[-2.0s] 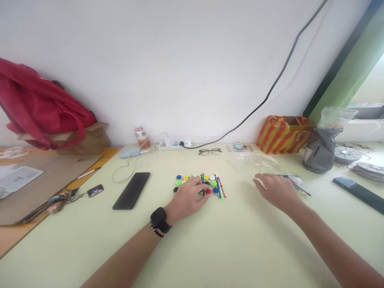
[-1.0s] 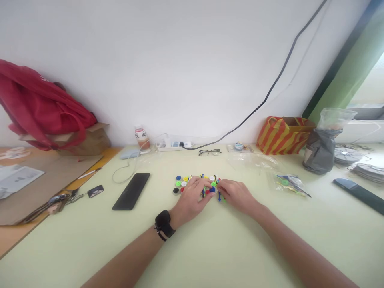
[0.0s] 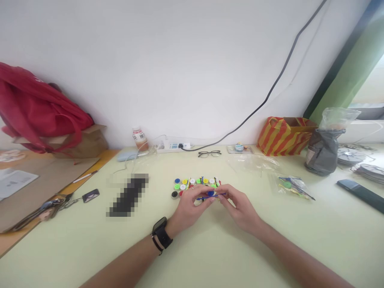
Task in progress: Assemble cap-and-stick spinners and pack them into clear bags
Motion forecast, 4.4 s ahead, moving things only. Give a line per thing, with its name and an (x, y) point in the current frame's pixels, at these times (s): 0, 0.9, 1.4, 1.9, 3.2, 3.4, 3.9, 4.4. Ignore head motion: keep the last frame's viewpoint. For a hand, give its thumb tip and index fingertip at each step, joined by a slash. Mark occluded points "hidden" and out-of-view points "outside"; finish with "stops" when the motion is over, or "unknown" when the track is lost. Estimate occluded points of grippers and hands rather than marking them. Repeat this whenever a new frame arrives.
blue plastic stick: (215, 194) (216, 203) (216, 199) (217, 198) (215, 199) (215, 199) (216, 196) (218, 195)
right hand: (220, 196)/(214, 193) (224, 192)/(221, 181) (227, 190)/(225, 196) (218, 200)/(217, 192) (223, 200)/(217, 188) (225, 200)/(222, 190) (223, 196)/(222, 200) (218, 198)/(218, 198)

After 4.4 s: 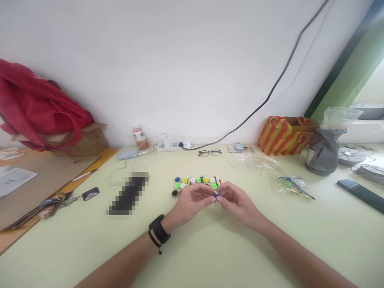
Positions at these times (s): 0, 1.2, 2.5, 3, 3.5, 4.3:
blue plastic cap: (216, 194) (242, 181) hidden (244, 181) stops
blue plastic stick: (218, 194) (242, 179) hidden (244, 179) stops
red plastic cap: hidden (212, 201) (208, 186) (213, 191) (215, 197) (215, 196)
red plastic stick: (220, 182) (220, 182) (228, 176) (221, 198) (216, 197) (216, 198)
left hand: (215, 200)/(215, 195) (213, 206)/(215, 205) (212, 192)/(210, 184) (218, 200)/(217, 188) (221, 203)/(222, 196) (217, 202)/(222, 196)
right hand: (218, 197)/(218, 197) (246, 181)/(242, 184) (231, 183)/(226, 181) (224, 196)/(223, 195) (224, 198)/(221, 199) (220, 200)/(220, 201)

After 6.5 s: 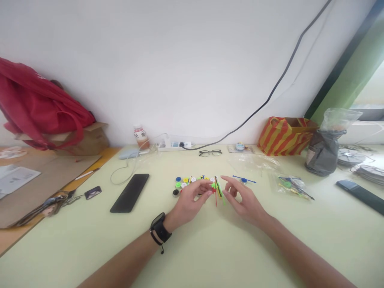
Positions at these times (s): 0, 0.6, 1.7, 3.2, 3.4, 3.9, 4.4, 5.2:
red plastic cap: (214, 190) (214, 191) (215, 191) (230, 190) hidden hidden hidden (244, 184)
red plastic stick: (216, 194) (215, 194) (218, 195) (231, 186) (240, 188) (240, 186) (244, 182) (243, 179)
green plastic cap: (214, 186) (214, 186) (214, 186) (214, 186) (214, 186) (214, 186) (214, 200) (214, 199)
left hand: (213, 193)/(215, 185) (213, 193)/(214, 188) (215, 196)/(213, 191) (215, 199)/(216, 192) (208, 196)/(213, 189) (220, 217)/(221, 192) (214, 204)/(218, 202) (218, 203)/(220, 199)
right hand: (227, 192)/(222, 178) (226, 193)/(223, 189) (222, 197)/(220, 176) (231, 192)/(237, 199) (241, 190)/(246, 198) (242, 188)/(243, 192) (243, 184)/(244, 184) (227, 192)/(223, 197)

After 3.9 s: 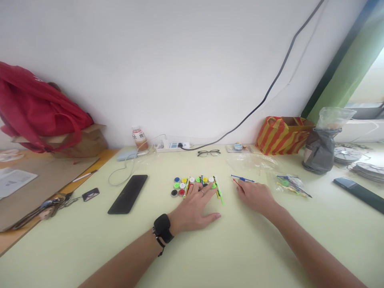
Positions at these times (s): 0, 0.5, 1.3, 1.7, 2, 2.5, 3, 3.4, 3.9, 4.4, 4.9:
red plastic stick: (238, 185) (241, 181) (239, 177) stops
green plastic cap: (214, 186) (212, 200) (212, 198) (209, 198) (206, 194) (208, 191) (208, 192) (211, 194) (214, 197) (216, 199) (215, 196)
green plastic stick: (220, 195) (220, 195) (220, 195) (220, 193) (223, 202) (227, 201) (220, 198) (214, 195) (215, 197) (217, 200) (218, 200)
left hand: (218, 217)/(219, 191) (212, 204)/(217, 202) (216, 202)/(218, 199) (215, 201)/(213, 198) (214, 198)/(211, 194) (210, 196)/(212, 190) (212, 198)/(213, 190) (216, 202)/(217, 192) (215, 202)/(217, 198) (216, 204)/(221, 199) (216, 202)/(214, 196)
right hand: (240, 188)/(241, 192) (241, 184)/(243, 184) (225, 192)/(222, 196) (226, 191)/(223, 193) (226, 193)/(223, 197) (234, 204)/(231, 205) (233, 185)/(230, 189) (221, 198)/(220, 200) (220, 199)/(220, 196) (221, 197)/(219, 188) (228, 191)/(226, 174)

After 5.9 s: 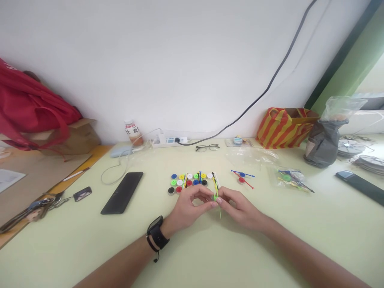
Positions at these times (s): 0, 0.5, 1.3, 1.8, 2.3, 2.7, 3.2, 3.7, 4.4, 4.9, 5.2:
green plastic cap: (216, 198) (227, 187) (237, 178) stops
green plastic stick: (218, 202) (235, 182) (235, 175) stops
black plastic cap: (204, 182) (204, 182) (211, 198) (214, 201) (216, 206) (216, 206) (214, 201) (200, 184) (207, 183) stops
black plastic stick: (215, 182) (215, 182) (215, 182) (219, 185) (222, 180) (225, 173) (222, 184) (225, 180) (221, 211) (219, 199) (222, 193)
left hand: (218, 204)/(214, 198) (208, 198)/(208, 183) (209, 201)/(214, 201) (212, 204)/(217, 198) (216, 211)/(219, 203) (216, 210)/(222, 204) (216, 206)/(217, 197) (205, 186)/(204, 181) (204, 193)/(210, 178) (207, 189)/(210, 180) (207, 188)/(210, 181)
right hand: (218, 199)/(223, 208) (239, 189)/(243, 196) (233, 178)/(233, 179) (221, 183)/(217, 187) (226, 178)/(223, 179) (228, 177)/(225, 177) (227, 190)/(218, 187) (228, 182)/(225, 185) (226, 237)/(223, 220) (220, 197)/(221, 206) (222, 192)/(224, 199)

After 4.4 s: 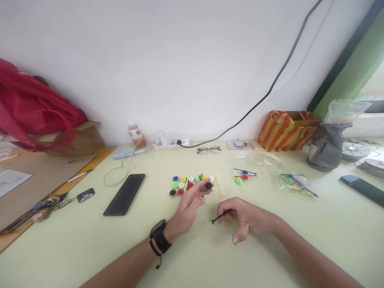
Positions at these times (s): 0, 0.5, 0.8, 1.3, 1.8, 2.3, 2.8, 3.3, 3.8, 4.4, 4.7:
black plastic cap: (208, 186) (208, 187) (209, 188) (214, 195) (212, 194) (212, 197) (214, 200) (216, 197) stops
black plastic stick: (223, 214) (221, 202) (224, 196) (217, 197) (215, 196) (214, 198) (218, 198) (219, 199) (219, 201) (220, 199) (218, 198)
left hand: (206, 196)/(211, 181) (209, 192)/(212, 182) (209, 190)/(212, 183) (218, 204)/(220, 191) (213, 199)/(216, 193) (212, 201)/(216, 196) (216, 205)/(219, 199) (215, 201)/(216, 195) stops
right hand: (227, 241)/(225, 223) (222, 199)/(223, 209) (224, 194)/(226, 202) (220, 197)/(219, 198) (242, 192)/(242, 190) (241, 194)/(239, 191) (224, 192)/(223, 194) (230, 190)/(222, 178) (224, 193)/(227, 198) (227, 193)/(226, 171) (228, 190)/(226, 197)

